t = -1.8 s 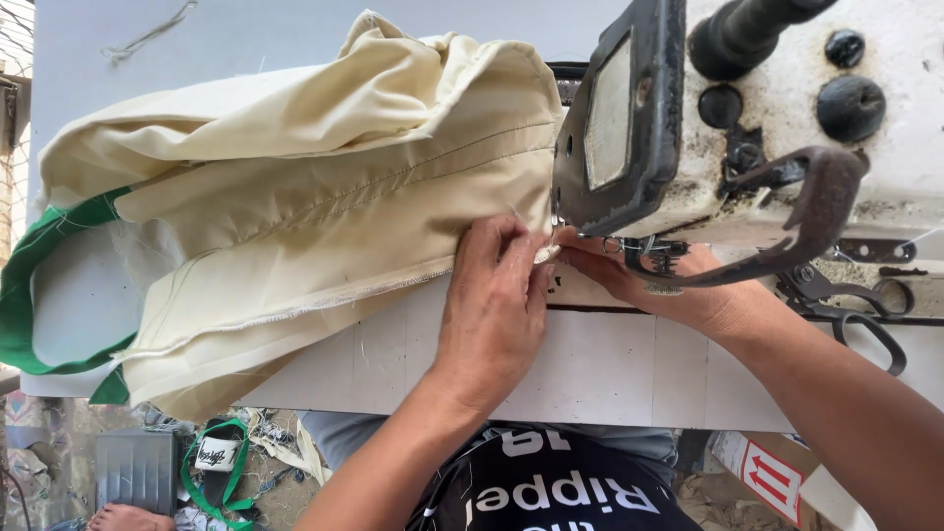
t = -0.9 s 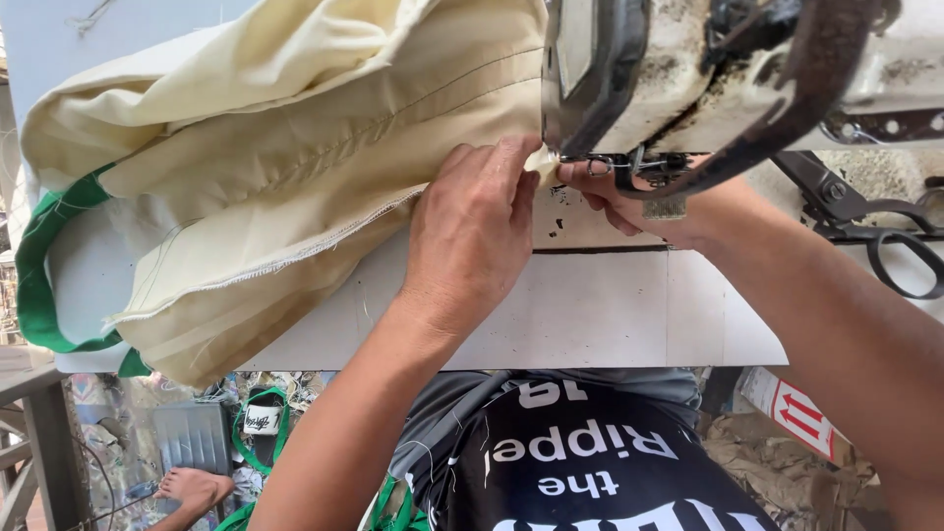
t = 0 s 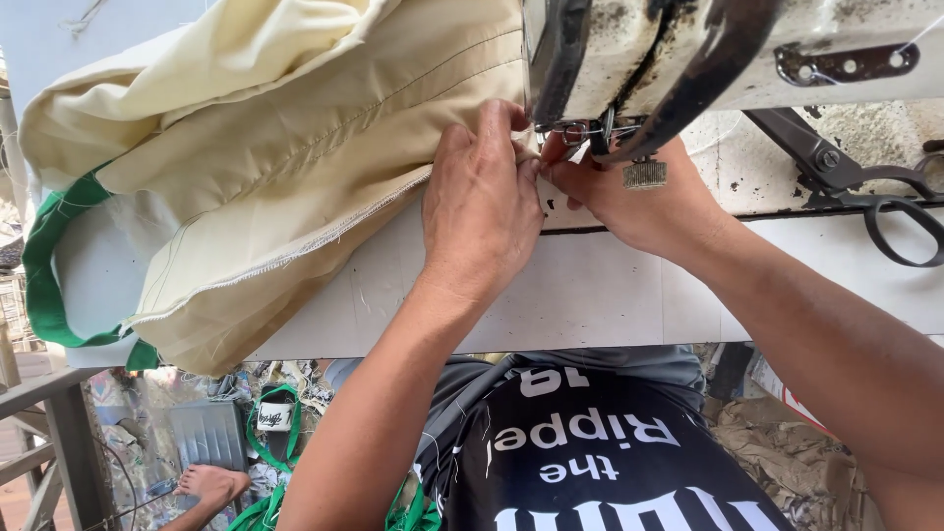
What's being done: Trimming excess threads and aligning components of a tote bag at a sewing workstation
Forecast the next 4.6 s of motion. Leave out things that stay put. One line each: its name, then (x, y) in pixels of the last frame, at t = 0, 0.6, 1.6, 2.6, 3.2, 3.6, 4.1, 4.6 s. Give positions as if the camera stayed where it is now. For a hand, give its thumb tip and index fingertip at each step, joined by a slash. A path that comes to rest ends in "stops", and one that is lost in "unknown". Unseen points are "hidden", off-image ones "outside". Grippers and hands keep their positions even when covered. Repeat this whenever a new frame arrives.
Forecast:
cream tote bag with green handles: (288, 155) (293, 151) (294, 158) (296, 178) (291, 179) (291, 181) (297, 182) (316, 184)
left hand: (526, 163)/(521, 122) (525, 174)/(517, 163) (524, 161)/(519, 169) (492, 165)/(497, 169) (519, 163)/(516, 177) (512, 165)/(504, 170) (525, 138)/(510, 154) (517, 140)/(504, 150)
right hand: (557, 154)/(558, 167) (563, 154)/(545, 157) (586, 173)/(557, 160) (574, 195)/(553, 171) (579, 178)/(539, 156) (582, 193)/(545, 169) (569, 200)/(546, 168) (580, 182)/(548, 167)

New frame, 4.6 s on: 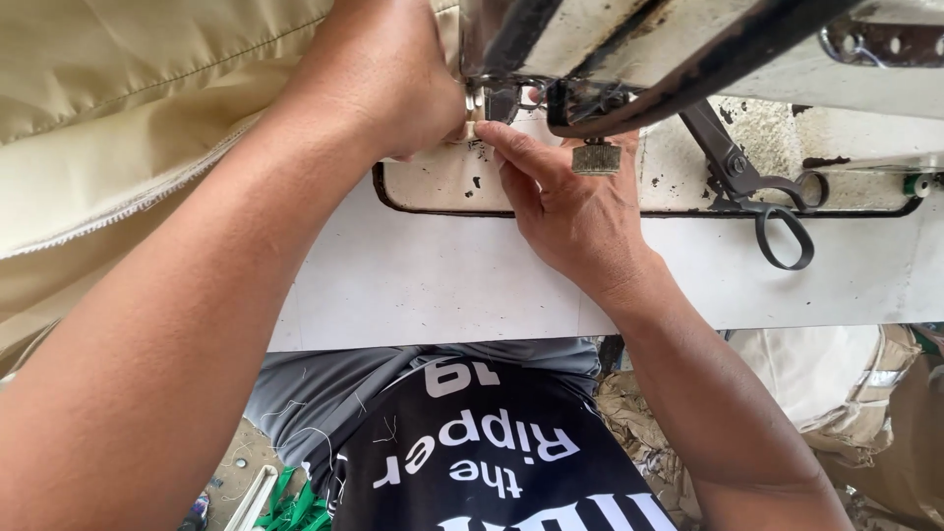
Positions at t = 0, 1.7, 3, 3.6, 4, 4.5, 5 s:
cream tote bag with green handles: (155, 111) (98, 104) (119, 220) (126, 217) (228, 226) (265, 258) (234, 255)
left hand: (443, 92)/(427, 101) (448, 84)/(443, 65) (453, 329)/(434, 222) outside outside (72, 76)/(105, 138) (449, 358)/(371, 318)
right hand: (511, 153)/(477, 131) (795, 342)/(783, 273) (472, 199)/(432, 187) (433, 262)/(424, 252) (463, 260)/(448, 240) (486, 261)/(457, 248) (428, 247)/(449, 258)

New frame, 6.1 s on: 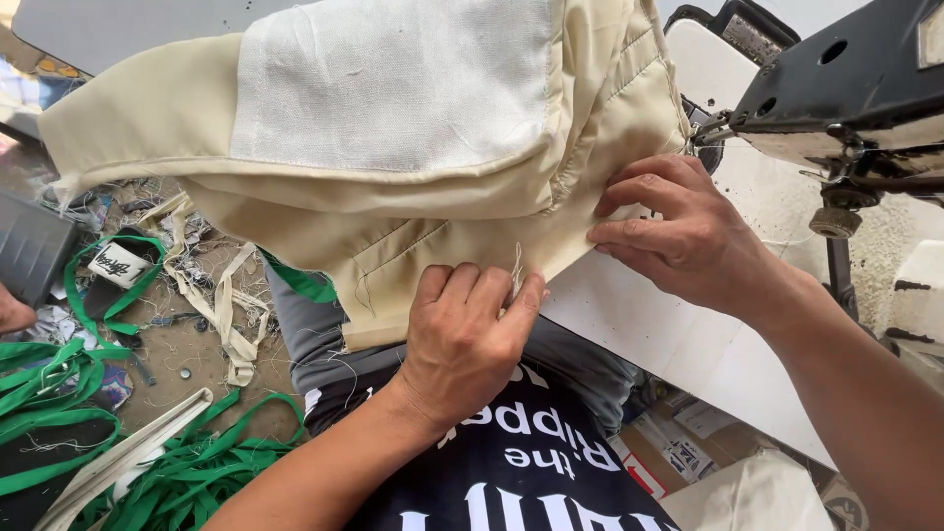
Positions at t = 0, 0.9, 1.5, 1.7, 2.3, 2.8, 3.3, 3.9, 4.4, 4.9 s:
cream tote bag with green handles: (420, 170) (417, 165) (500, 184) (525, 171) (511, 219) (525, 209) (522, 212) (507, 207) (522, 193) (512, 182)
left hand: (534, 273)/(535, 274) (519, 296)/(501, 318) (668, 174)/(699, 150) (684, 174)/(672, 161) (651, 238)/(650, 238) (672, 197)/(723, 168) (679, 203)/(703, 174) (654, 208)/(691, 177) (666, 181)/(710, 168) (653, 192)/(697, 164)
right hand: (594, 243)/(591, 234) (583, 252)/(579, 238) (627, 311)/(627, 300) (632, 313)/(634, 300) (630, 316)/(634, 300) (655, 320)/(635, 309) (655, 317)/(645, 311) (640, 317)/(632, 307) (636, 315)/(625, 296) (627, 303)/(627, 283)

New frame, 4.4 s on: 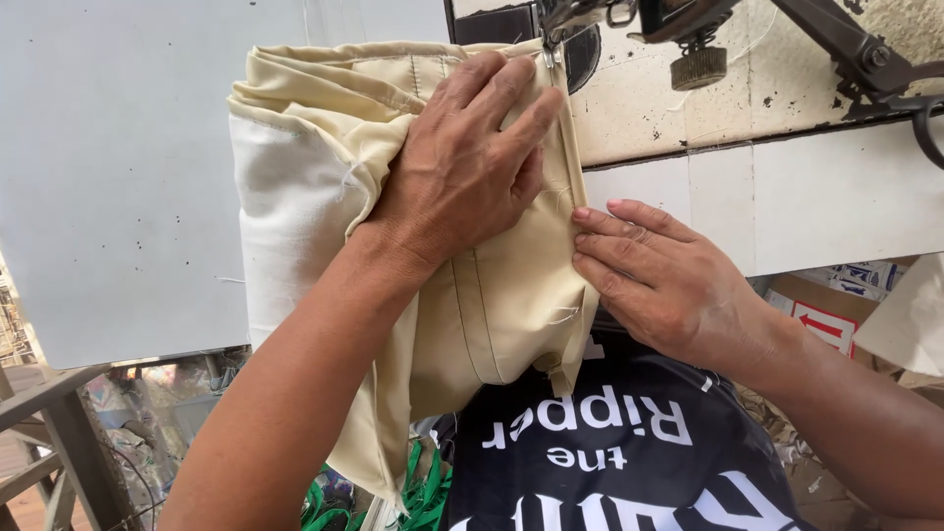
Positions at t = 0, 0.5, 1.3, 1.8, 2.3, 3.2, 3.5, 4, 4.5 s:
cream tote bag with green handles: (401, 251) (395, 239) (391, 244) (401, 234) (398, 232) (378, 159) (364, 136) (339, 188) (329, 205)
left hand: (530, 128)/(555, 87) (540, 134)/(558, 76) (545, 192)/(538, 127) (546, 313)/(579, 274) (552, 240)/(571, 193) (528, 179)/(574, 139) (518, 114)/(562, 90) (440, 252)/(434, 213) (498, 348)/(505, 335)
right hand: (591, 273)/(571, 260) (580, 263)/(565, 247) (589, 259)/(570, 258) (580, 283)/(570, 271) (577, 282)/(566, 274) (577, 196)/(559, 189) (559, 142)/(548, 135) (512, 322)/(502, 321) (513, 156)/(508, 89)

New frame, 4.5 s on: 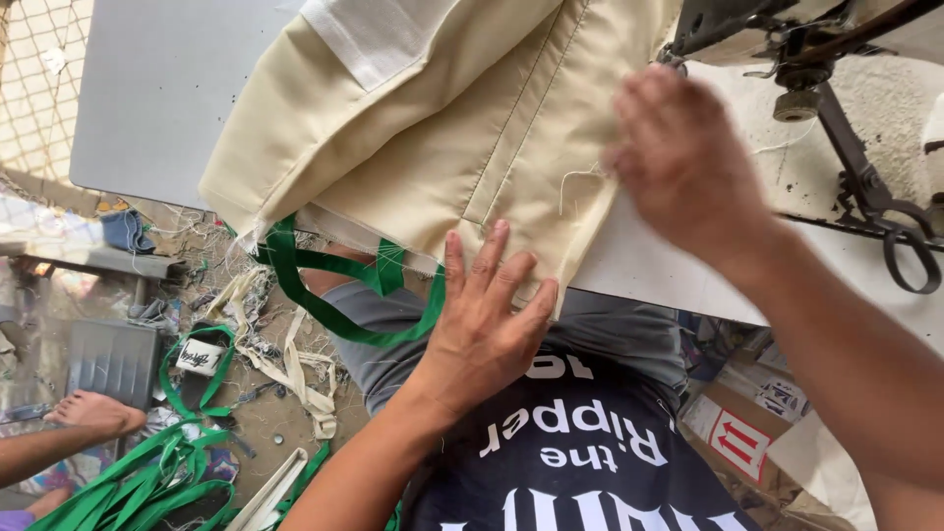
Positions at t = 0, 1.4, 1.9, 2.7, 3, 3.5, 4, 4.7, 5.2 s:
cream tote bag with green handles: (443, 125) (459, 93) (438, 93) (430, 102) (434, 108) (440, 112) (438, 111) (447, 111) (440, 114)
left hand: (534, 302)/(550, 288) (450, 174)/(443, 90) (557, 280)/(540, 239) (526, 274)/(513, 264) (521, 276)/(514, 282) (511, 281)/(512, 295) (533, 285)/(503, 270) (514, 281)/(512, 299) (515, 274)/(512, 286)
right hand: (606, 146)/(619, 96) (598, 333)/(570, 306) (567, 255)/(557, 263) (548, 240)/(535, 237) (546, 246)/(541, 242) (538, 244)/(546, 235) (547, 260)/(549, 256) (538, 251)/(545, 244) (524, 251)/(521, 258)

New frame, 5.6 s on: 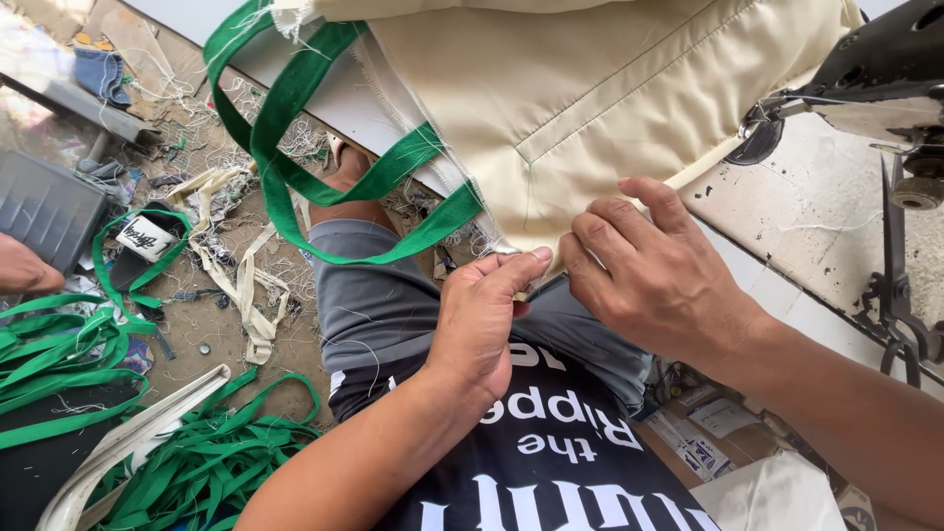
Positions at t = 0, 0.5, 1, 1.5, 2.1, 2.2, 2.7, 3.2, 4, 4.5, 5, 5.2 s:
cream tote bag with green handles: (546, 74) (542, 75) (586, 65) (640, 77) (734, 70) (682, 88) (622, 76) (610, 90) (598, 85) (600, 79) outside outside
left hand: (546, 252)/(537, 264) (552, 258)/(545, 269) (680, 245)/(711, 248) (669, 270)/(696, 262) (689, 85)/(734, 97) (627, 175)/(666, 193) (647, 277)/(693, 253) (609, 294)/(643, 298) (581, 297)/(645, 306) (581, 282)/(652, 301) (637, 194)/(708, 211) (663, 149)/(729, 169)
right hand: (573, 234)/(570, 239) (589, 240)/(573, 253) (626, 316)/(619, 325) (658, 343)/(658, 331) (814, 263)/(828, 255) (716, 347)/(704, 339) (629, 354)/(627, 335) (641, 352)/(629, 334) (640, 362)/(629, 341) (649, 343)/(634, 323) (717, 252)/(693, 232) (723, 203)/(721, 185)

